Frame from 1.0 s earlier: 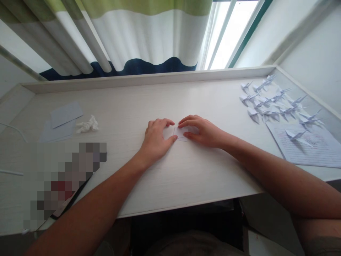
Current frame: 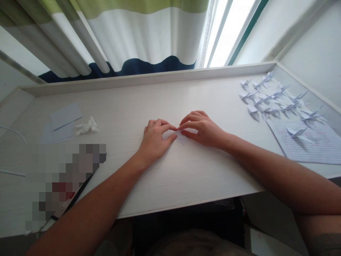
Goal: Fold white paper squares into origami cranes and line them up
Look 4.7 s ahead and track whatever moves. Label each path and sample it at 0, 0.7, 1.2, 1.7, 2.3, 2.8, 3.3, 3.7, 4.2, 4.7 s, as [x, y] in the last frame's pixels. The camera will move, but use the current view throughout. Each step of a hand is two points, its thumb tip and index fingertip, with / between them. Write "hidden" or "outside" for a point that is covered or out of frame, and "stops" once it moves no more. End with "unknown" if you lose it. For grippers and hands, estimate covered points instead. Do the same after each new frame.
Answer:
left hand: [175, 135]/[178, 131] [175, 135]/[176, 137] [177, 137]/[178, 142] [182, 147]/[185, 146] [180, 142]/[185, 142] [182, 148]/[184, 147] [183, 149]/[184, 148] [184, 152]/[185, 149] [183, 152]/[188, 143] [184, 151]/[188, 144]
right hand: [182, 131]/[179, 134] [185, 135]/[182, 137] [184, 138]/[182, 139] [188, 134]/[189, 133] [187, 137]/[188, 137] [187, 137]/[181, 134] [188, 134]/[183, 135] [189, 133]/[190, 136] [187, 133]/[188, 136] [187, 131]/[190, 133]

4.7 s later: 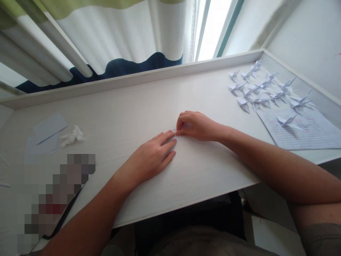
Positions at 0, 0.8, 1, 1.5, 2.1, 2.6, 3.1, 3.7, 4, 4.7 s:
small folded white paper: [175, 134] [175, 133] [175, 133] [176, 132] [174, 134] [174, 135] [174, 130] [170, 125] [170, 126] [168, 133]
left hand: [174, 152]/[179, 144] [175, 151]/[177, 142] [175, 152]/[178, 141] [175, 152]/[178, 140] [175, 152]/[177, 141] [170, 143]/[172, 137] [170, 137]/[166, 131] [170, 132]/[170, 135] [172, 133]/[172, 137] [159, 133]/[165, 133]
right hand: [177, 131]/[180, 132] [177, 132]/[179, 133] [177, 132]/[180, 134] [179, 130]/[179, 131] [175, 130]/[175, 129] [175, 129]/[171, 129] [175, 125]/[177, 126] [173, 129]/[171, 121] [172, 127]/[170, 124] [174, 130]/[173, 135]

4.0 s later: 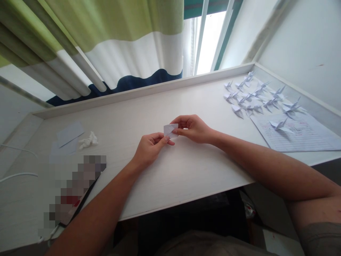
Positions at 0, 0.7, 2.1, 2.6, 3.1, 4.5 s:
small folded white paper: [170, 130] [169, 136] [171, 138] [171, 136] [170, 136] [173, 138]
left hand: [171, 136]/[172, 140] [161, 137]/[167, 137] [168, 144]/[171, 141] [169, 141]/[169, 140] [169, 141]/[169, 144] [174, 150]/[176, 148]
right hand: [172, 131]/[170, 129] [174, 134]/[173, 139] [176, 137]/[173, 139] [176, 137]/[171, 136] [174, 136]/[173, 139] [174, 135]/[176, 135]

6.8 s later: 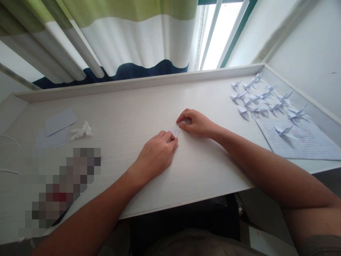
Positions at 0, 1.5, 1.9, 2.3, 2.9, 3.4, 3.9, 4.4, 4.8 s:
small folded white paper: [177, 132] [177, 135] [178, 137] [179, 137] [184, 139] [180, 138] [178, 134] [179, 124] [177, 127]
left hand: [176, 144]/[177, 145] [172, 139]/[171, 142] [171, 139]/[171, 141] [172, 139]/[173, 140] [173, 140]/[176, 141] [172, 139]/[176, 137] [183, 138]/[178, 139] [180, 131]/[174, 134] [185, 135]/[179, 133]
right hand: [179, 125]/[176, 125] [177, 136]/[173, 131] [178, 134]/[178, 135] [179, 133]/[179, 136] [184, 133]/[182, 137] [182, 136]/[181, 138] [179, 134]/[179, 134] [175, 125]/[176, 121] [175, 127]/[176, 126]

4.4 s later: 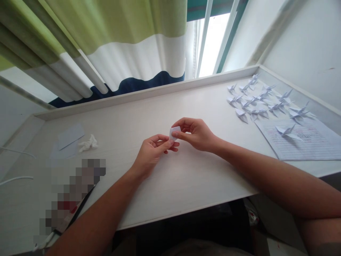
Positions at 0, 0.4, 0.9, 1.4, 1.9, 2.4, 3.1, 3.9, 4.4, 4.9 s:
small folded white paper: [175, 133] [173, 136] [172, 137] [171, 134] [173, 134] [174, 135] [175, 135] [174, 135] [169, 140] [169, 136]
left hand: [176, 140]/[171, 142] [181, 143]/[177, 141] [179, 143]/[178, 144] [177, 140]/[177, 141] [180, 141]/[179, 141] [180, 144]/[181, 144] [176, 139]/[182, 142] [175, 140]/[176, 143] [168, 135]/[167, 135] [171, 135]/[166, 133]
right hand: [170, 134]/[172, 130] [171, 136]/[173, 134] [169, 138]/[171, 135] [171, 129]/[171, 125] [165, 141]/[169, 142] [166, 141]/[167, 140] [168, 138]/[169, 139] [167, 140]/[173, 141] [167, 141]/[170, 139] [166, 133]/[169, 132]

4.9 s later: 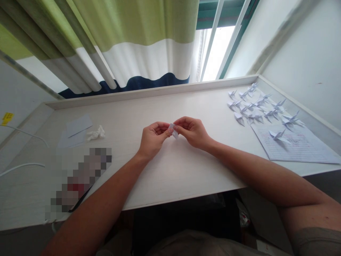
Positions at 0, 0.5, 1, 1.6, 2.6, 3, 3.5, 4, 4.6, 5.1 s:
small folded white paper: [174, 130] [171, 127] [169, 126] [169, 127] [167, 125] [170, 130] [172, 136] stops
left hand: [177, 129]/[171, 127] [173, 126]/[166, 121] [173, 125]/[173, 128] [173, 124]/[171, 134] [171, 125]/[162, 123] [172, 130]/[167, 129] [172, 138]/[172, 135] stops
right hand: [172, 127]/[174, 127] [172, 125]/[174, 122] [167, 133]/[173, 139] [168, 131]/[172, 142] [170, 130]/[172, 132] [171, 132]/[168, 128] [176, 136]/[172, 136] [174, 135]/[173, 135] [174, 139]/[173, 134] [174, 132]/[175, 135]

